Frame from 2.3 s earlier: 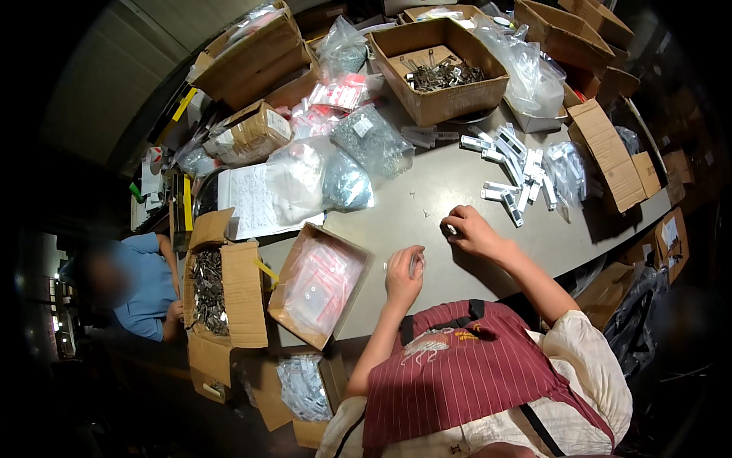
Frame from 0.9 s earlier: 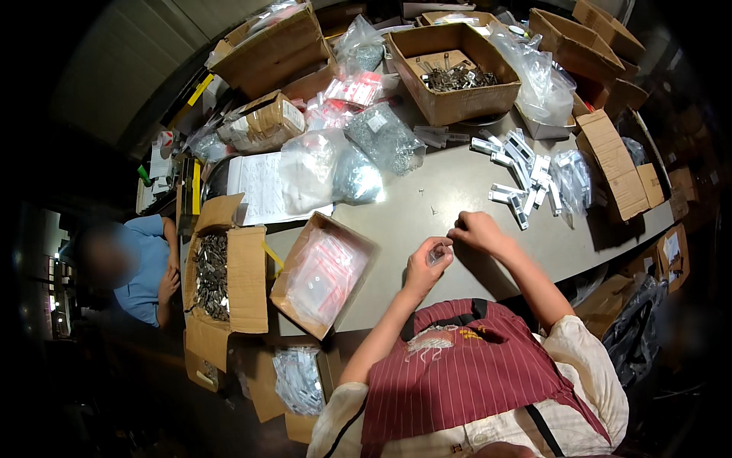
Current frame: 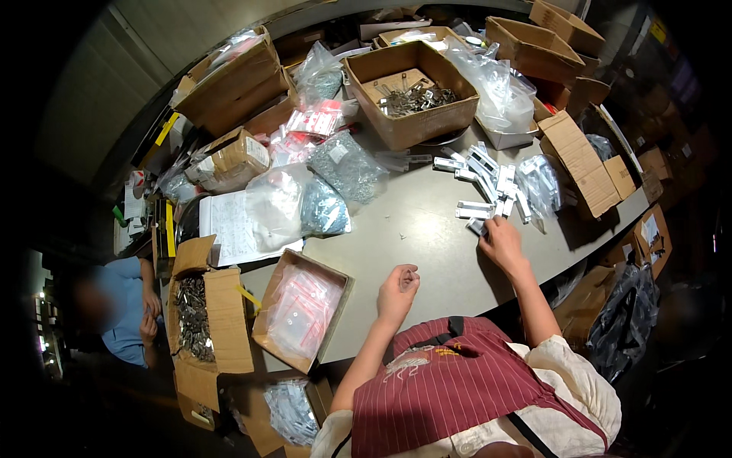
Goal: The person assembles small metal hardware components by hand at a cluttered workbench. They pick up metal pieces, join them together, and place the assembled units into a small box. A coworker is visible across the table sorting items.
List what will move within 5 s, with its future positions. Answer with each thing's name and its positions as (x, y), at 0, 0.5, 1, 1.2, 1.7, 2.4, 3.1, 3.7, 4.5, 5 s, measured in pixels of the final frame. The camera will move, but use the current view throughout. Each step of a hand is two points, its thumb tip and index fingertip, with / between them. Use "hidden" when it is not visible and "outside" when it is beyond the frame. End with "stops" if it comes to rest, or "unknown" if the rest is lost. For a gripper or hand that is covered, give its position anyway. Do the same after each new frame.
small clear zip bag: (406, 281) (404, 279) (405, 280) (400, 279) (392, 276) (398, 279) (407, 286) (397, 292) (411, 294) (411, 295)
white metal latch bar: (477, 228) (445, 262) stops
pair of white metal latch bars: (474, 210) (469, 206) (452, 236) (449, 236) (413, 296) (413, 326) (416, 334) (408, 338) hidden hidden
left hand: (416, 280)/(413, 269) (414, 279)/(411, 268) (413, 279)/(410, 268) (410, 278)/(405, 266) (392, 266)/(392, 260) (399, 274)/(404, 267) (411, 282)/(416, 277) (403, 291)/(407, 283) (425, 294)/(427, 286) (426, 293)/(428, 286)
right hand: (482, 237)/(487, 229) (470, 223)/(471, 209) (449, 242)/(456, 232) (451, 245)/(461, 231) (426, 310)/(421, 278) (413, 334)/(398, 309) (416, 337)/(402, 317) (413, 343)/(403, 326) (430, 341)/(419, 331) (431, 336)/(422, 326)

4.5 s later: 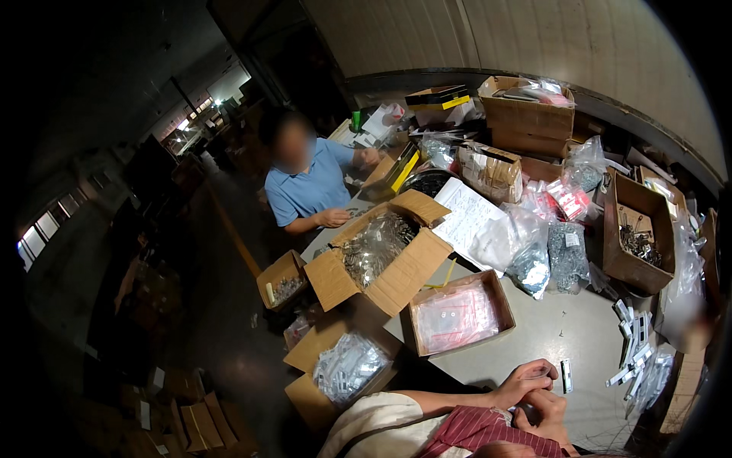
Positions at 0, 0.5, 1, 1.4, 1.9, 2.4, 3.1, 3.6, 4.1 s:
small clear zip bag: (541, 373) (540, 374) (541, 366) (536, 357) (534, 374) (539, 386) (536, 371) stops
pair of white metal latch bars: hidden hidden (524, 405) (531, 395) (545, 372) (556, 377) (562, 360) (549, 367) hidden
left hand: (549, 381)/(554, 377) (549, 381)/(553, 378) (551, 371)/(556, 367) (542, 361)/(547, 355) (544, 383)/(545, 372) (545, 398)/(553, 388) (541, 383)/(533, 381) (544, 393)/(541, 391) (538, 387)/(542, 386)
right hand: (520, 412)/(521, 400) (520, 411)/(524, 400) (522, 411)/(528, 391) (527, 403)/(532, 389) (543, 381)/(548, 366) (552, 382)/(558, 368) (571, 364)/(575, 350) (555, 359)/(558, 347) (538, 366)/(540, 358)

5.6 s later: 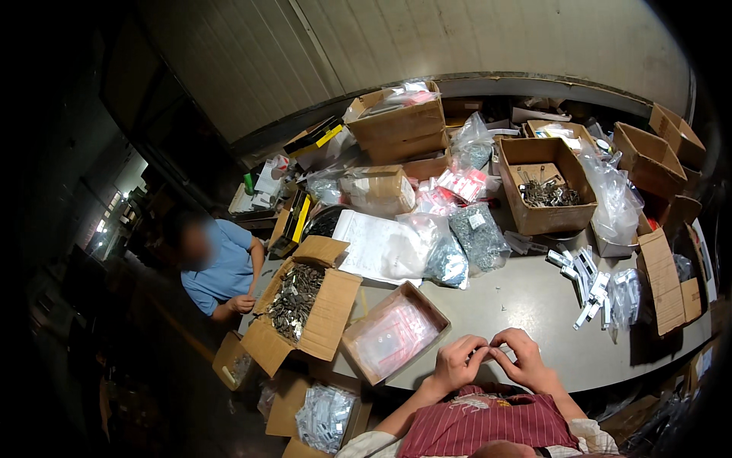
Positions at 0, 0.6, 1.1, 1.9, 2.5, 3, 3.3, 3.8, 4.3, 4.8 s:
small clear zip bag: (486, 353) (475, 345) (414, 350) (304, 414) (343, 380) (391, 334) (439, 344) (464, 350) (462, 365) (463, 360)
small clear zip bag: hidden hidden hidden hidden hidden (391, 334) (439, 344) (464, 350) (462, 365) (463, 360)
pair of white metal latch bars: hidden (475, 345) (414, 350) (304, 414) hidden hidden hidden hidden hidden hidden
left hand: (484, 348)/(484, 344) (458, 333)/(462, 334) (385, 343)/(397, 333) (299, 425)/(303, 417) (394, 334)/(385, 328) (389, 323)/(392, 323) (431, 342)/(434, 339) (458, 351)/(458, 341) (456, 345)/(448, 349) (468, 351)/(457, 348)
right hand: (493, 352)/(497, 346) (499, 346)/(502, 343) (506, 356)/(502, 339) (529, 333)/(523, 324) (532, 330)/(524, 322) (489, 337)/(487, 318) (448, 328)/(441, 320) (470, 348)/(463, 333) (473, 367)/(469, 350) (490, 358)/(478, 341)

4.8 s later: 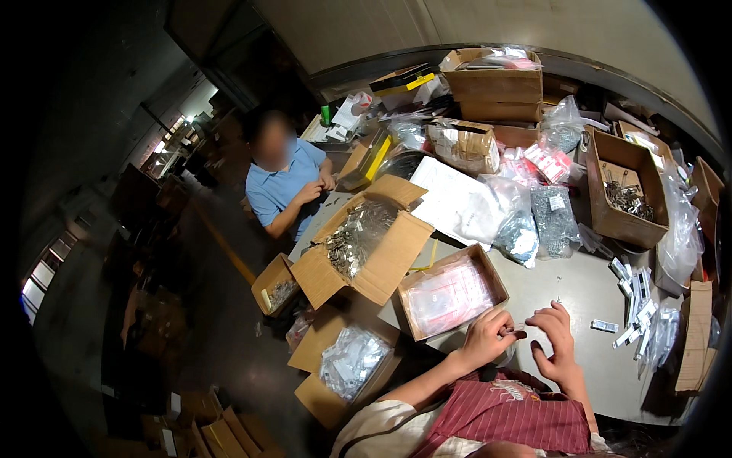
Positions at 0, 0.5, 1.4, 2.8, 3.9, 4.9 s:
small clear zip bag: (510, 340) (514, 336) (520, 332) (533, 322) (529, 324) (541, 347)
small clear zip bag: (510, 340) (514, 336) (520, 332) (533, 322) (529, 324) (541, 347)
white metal latch bar: (623, 337) (623, 337) (623, 337) (623, 337) (626, 337) (572, 351)
white metal latch bar: hidden hidden (635, 334) (635, 334) (635, 334) (586, 357)
small screw: (559, 277) (558, 282) (556, 290) (561, 305) hidden hidden
left hand: (518, 332)/(508, 326) (512, 339)/(523, 314) (527, 336)/(530, 329) (540, 328)/(540, 316) (537, 328)/(538, 317) (543, 353)/(551, 344)
right hand: (537, 346)/(533, 325) (528, 374)/(515, 346) (563, 307)/(555, 292) (558, 310)/(560, 307) (601, 363)/(616, 344) (575, 362)/(585, 356)

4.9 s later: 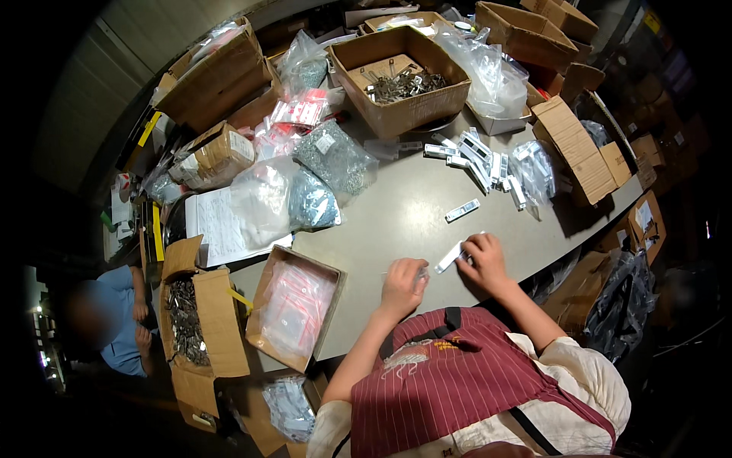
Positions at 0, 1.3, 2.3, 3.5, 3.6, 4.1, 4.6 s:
small clear zip bag: (416, 276) (413, 275) (413, 285) (409, 291) (398, 287) (395, 272) (399, 272)
small clear zip bag: (416, 276) (413, 275) (413, 285) (409, 291) (398, 287) (395, 272) (399, 272)
white metal latch bar: (448, 258) (431, 259) (424, 282) (417, 285) (405, 280) (401, 268) (403, 267)
white metal latch bar: (467, 254) (437, 266) (432, 285) (434, 277) (437, 277) (413, 245) (408, 251)
left hand: (423, 278)/(423, 267) (420, 270)/(420, 260) (422, 294)/(418, 272) (415, 303)/(414, 266) (405, 300)/(400, 262) (417, 284)/(387, 256) (412, 280)/(390, 255)
right hand: (461, 260)/(466, 249) (445, 265)/(446, 254) (439, 284)/(429, 263) (429, 299)/(423, 265) (433, 299)/(426, 265) (407, 257)/(420, 248) (411, 262)/(415, 253)

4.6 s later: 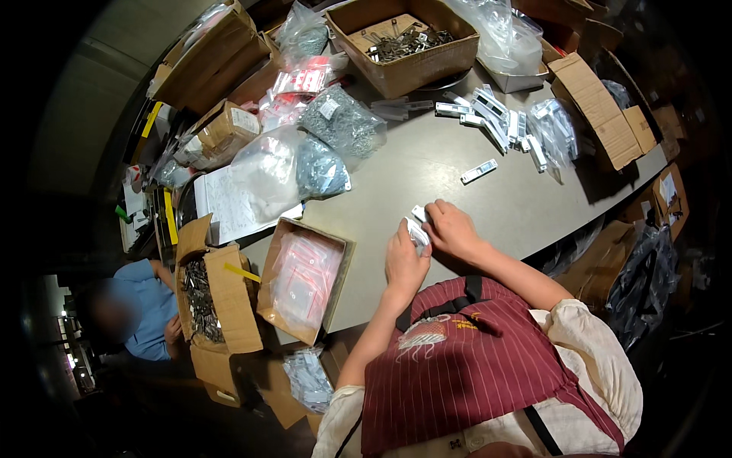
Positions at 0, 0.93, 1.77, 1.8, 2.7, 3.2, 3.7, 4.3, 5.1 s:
small clear zip bag: (414, 237) (402, 250) (403, 249) (402, 250) (413, 254) (426, 261) (428, 261) (422, 262) (403, 256)
small clear zip bag: (414, 237) (402, 250) (403, 249) (402, 250) (413, 254) (426, 261) (428, 261) (422, 262) (403, 256)
white metal latch bar: (416, 232) (424, 229) (401, 248) (400, 249) (433, 237) (444, 253) (441, 254) (423, 260) (403, 254)
white metal latch bar: (421, 215) (431, 223) (440, 277) (440, 278) (433, 232) (444, 249) (441, 251) (423, 260) (404, 251)
left hand: (428, 245)/(404, 219) (415, 253)/(408, 236) (415, 246)/(407, 242) (416, 246)/(408, 242) (425, 262)/(416, 245) (439, 277)/(428, 239) (436, 272)/(427, 239) (432, 268)/(415, 233) (388, 242)/(388, 237)
right hand: (426, 226)/(430, 217) (438, 241)/(432, 220) (456, 273)/(449, 258) (457, 273)/(449, 260) (449, 237)/(446, 228) (459, 251)/(453, 240) (444, 229)/(460, 248) (419, 258)/(434, 257) (416, 247)/(413, 239)

